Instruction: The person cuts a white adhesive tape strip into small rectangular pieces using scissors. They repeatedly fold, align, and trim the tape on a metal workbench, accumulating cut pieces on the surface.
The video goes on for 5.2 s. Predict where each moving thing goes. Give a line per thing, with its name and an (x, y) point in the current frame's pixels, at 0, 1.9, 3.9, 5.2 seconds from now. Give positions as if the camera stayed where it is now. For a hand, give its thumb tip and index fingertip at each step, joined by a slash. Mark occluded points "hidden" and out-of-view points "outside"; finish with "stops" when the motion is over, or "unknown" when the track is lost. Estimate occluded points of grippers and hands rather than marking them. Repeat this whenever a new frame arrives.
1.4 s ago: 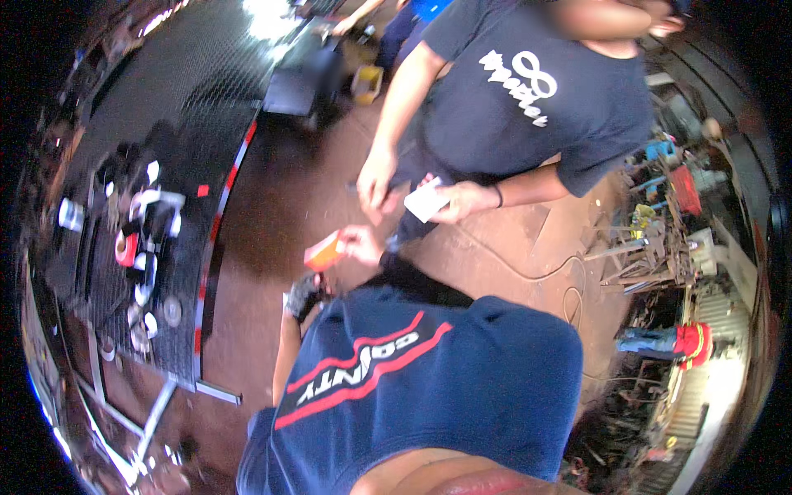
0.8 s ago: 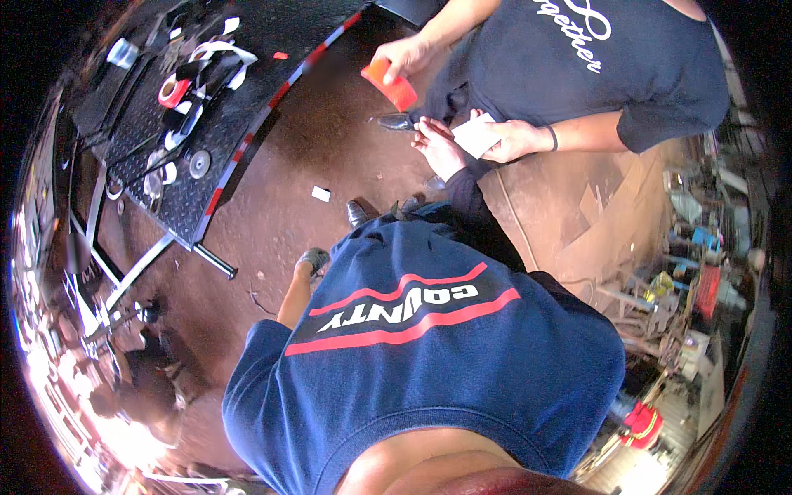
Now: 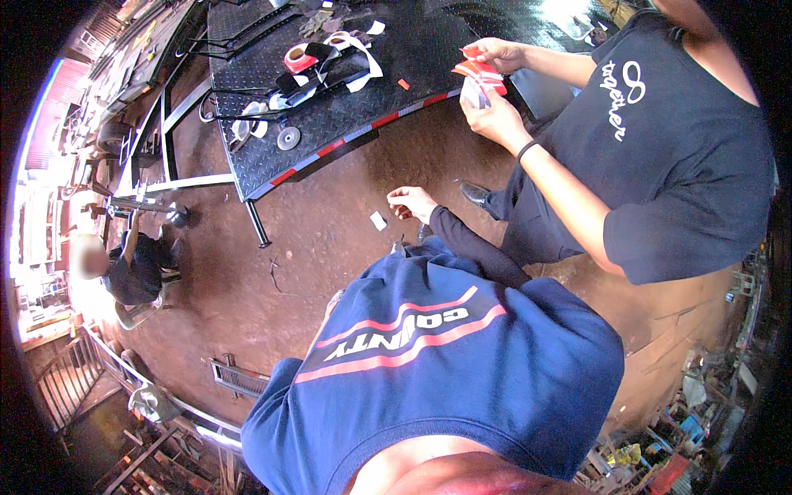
red and white cut tape pieces: (474, 93) (474, 93) (338, 114) (352, 185)
left hand: (351, 292)/(351, 295) (306, 218)/(306, 223) (332, 116)/(340, 123) (352, 179)/(358, 190)
right hand: (393, 198)/(392, 198) (426, 122)/(429, 123) (337, 106)/(334, 114) (347, 61)/(344, 51)

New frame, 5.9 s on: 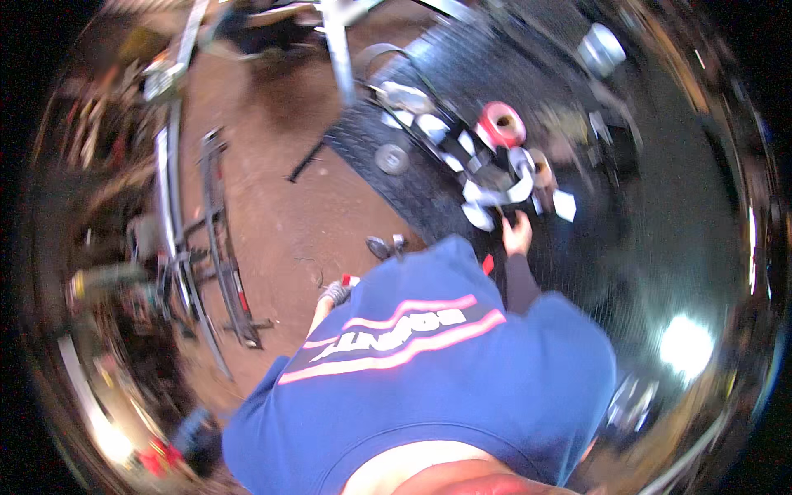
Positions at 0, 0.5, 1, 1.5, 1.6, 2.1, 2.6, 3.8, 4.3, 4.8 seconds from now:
red and white cut tape pieces: (349, 282) (334, 277) (348, 270) (356, 252) (365, 245) (427, 204) (468, 191) (460, 198) (458, 204) (457, 205)
white tape roll with loose strip: (520, 181) (516, 176) (532, 184) (528, 178) (511, 190) (508, 201) (509, 199) (491, 201) (488, 206) (485, 205)
left hand: (350, 289)/(345, 293) (341, 275)/(335, 279) (347, 270)/(341, 276) (349, 250)/(343, 243) (358, 241)/(353, 233) (426, 195)/(418, 193) (486, 185)/(483, 179) (471, 181)/(473, 188) (473, 192)/(472, 199) (472, 197)/(470, 200)
right hand: (504, 219)/(515, 213) (493, 207)/(501, 191) (526, 206)/(528, 205) (534, 188)/(535, 185) (518, 199)/(518, 196) (523, 221)/(523, 214) (521, 228)/(523, 218) (504, 221)/(503, 207) (502, 228)/(501, 211) (499, 225)/(498, 212)

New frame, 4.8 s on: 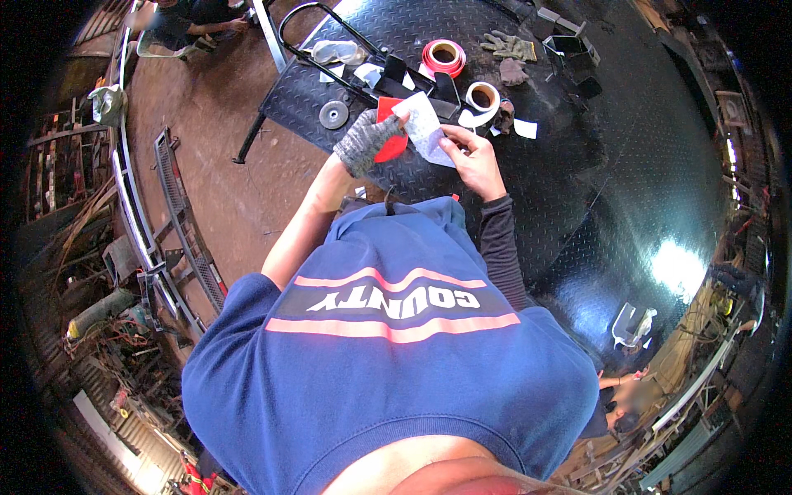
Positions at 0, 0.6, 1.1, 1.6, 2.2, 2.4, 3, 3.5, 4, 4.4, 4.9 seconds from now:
red and white cut tape pieces: (391, 129) (401, 131) (403, 129) (403, 126) (394, 128) (385, 135) (399, 196) (400, 184) (389, 160) (379, 155) (375, 149)
white tape roll with loose strip: (427, 126) (437, 134) (438, 129) (439, 126) (427, 129) (425, 132) (442, 151) (446, 145) (446, 132) (440, 128) (439, 136)
left hand: (405, 117)/(408, 123) (410, 136)/(411, 127) (414, 132)/(420, 123) (405, 145)/(425, 114) (423, 140)/(419, 137) (413, 139)/(415, 134) (399, 192)/(421, 179) (400, 183)/(420, 166) (402, 157)/(402, 156) (399, 159)/(396, 161) (398, 154)/(391, 160)
right hand: (444, 144)/(442, 131) (452, 149)/(452, 143) (454, 144)/(453, 136) (456, 143)/(455, 135) (448, 147)/(448, 138) (454, 145)/(457, 135) (456, 160)/(443, 162) (448, 163)/(445, 158) (448, 147)/(447, 143) (448, 140)/(447, 137) (451, 142)/(445, 133)

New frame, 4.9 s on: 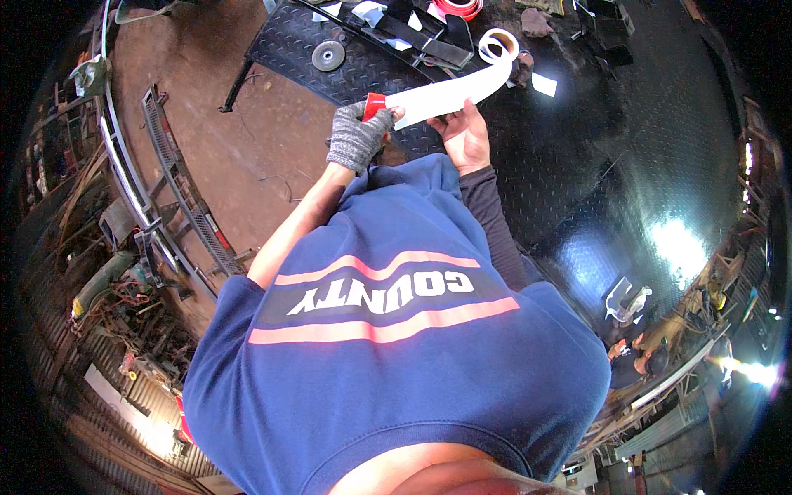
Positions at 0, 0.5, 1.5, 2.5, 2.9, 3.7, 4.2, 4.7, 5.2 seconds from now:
red and white cut tape pieces: (374, 106) (373, 113) (406, 81) stops
white tape roll with loose strip: (450, 94) (462, 94) (466, 90) (462, 93) stops
left hand: (400, 113)/(393, 118) (377, 89)/(386, 99) (417, 97)/(413, 103) (410, 109)/(410, 94) (418, 121)/(403, 79) (413, 122)/(401, 84) (413, 121)/(398, 82) (411, 122)/(400, 86) (403, 115)/(396, 92)

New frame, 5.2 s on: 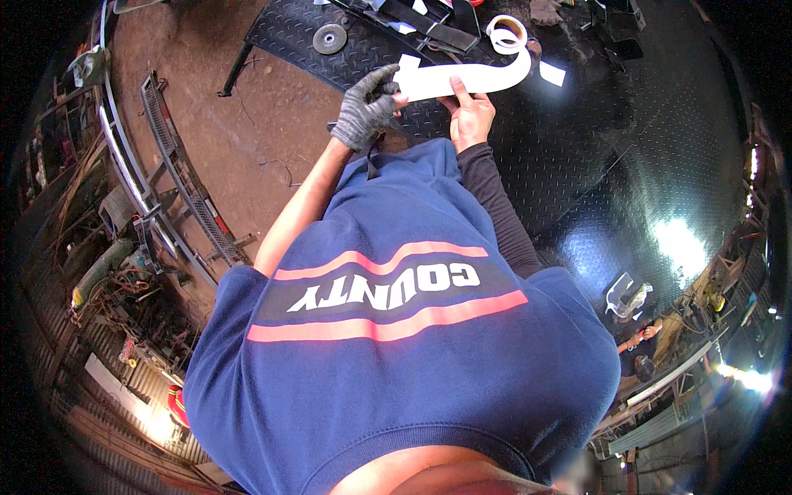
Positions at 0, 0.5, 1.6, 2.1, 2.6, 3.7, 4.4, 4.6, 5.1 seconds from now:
white tape roll with loose strip: (465, 77) (465, 78) (463, 80) (456, 78) (458, 79) (463, 82) (455, 85) stops
metal scissors: hidden hidden hidden hidden hidden (478, 96) (492, 133) (491, 133) (485, 136)
left hand: (406, 99)/(398, 75) (399, 92)/(399, 89) (415, 98)/(414, 99) (404, 94)/(403, 98) (389, 101)/(385, 109) (407, 102)/(406, 95) (394, 93)/(392, 100) stops
right hand: (455, 80)/(460, 77) (454, 80)/(458, 77) (444, 87)/(448, 83) (440, 107)/(444, 93) (449, 61)/(455, 55) (468, 110)/(466, 103) (489, 151)/(494, 150) (487, 150)/(495, 151) (478, 148)/(479, 146)

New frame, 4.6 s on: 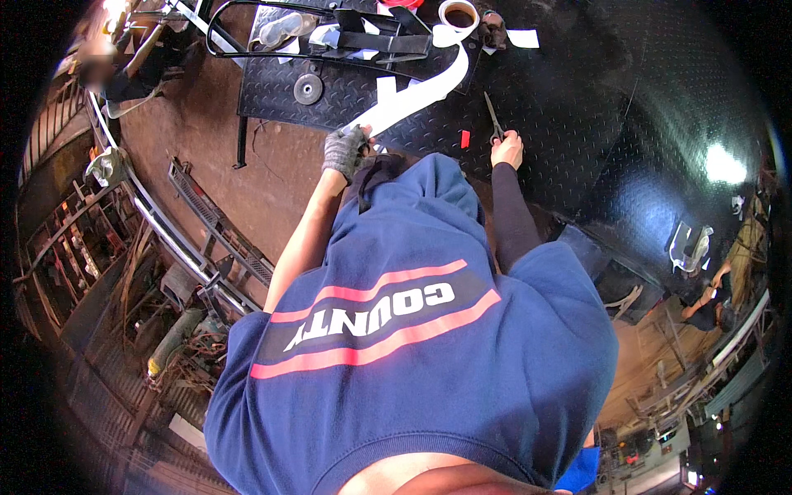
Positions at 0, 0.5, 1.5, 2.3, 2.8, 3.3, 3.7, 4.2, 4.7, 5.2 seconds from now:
metal scissors: (495, 121) (487, 127) (439, 141) (429, 132) (429, 131) (431, 133) (430, 131) (431, 130) (430, 126) (427, 122)
left hand: (367, 125)/(369, 132) (370, 126)/(370, 130) (373, 116)/(372, 120) (374, 113)/(374, 120) (376, 112)/(374, 128) (379, 115)/(377, 130) (381, 116)/(380, 126) stops
right hand: (497, 139)/(506, 138) (485, 141)/(486, 139) (444, 166)/(443, 173) (424, 146)/(430, 156) (426, 147)/(434, 158) (428, 150)/(437, 161) (428, 146)/(435, 157) (428, 145)/(435, 155) (426, 140)/(433, 152) (424, 134)/(430, 147)

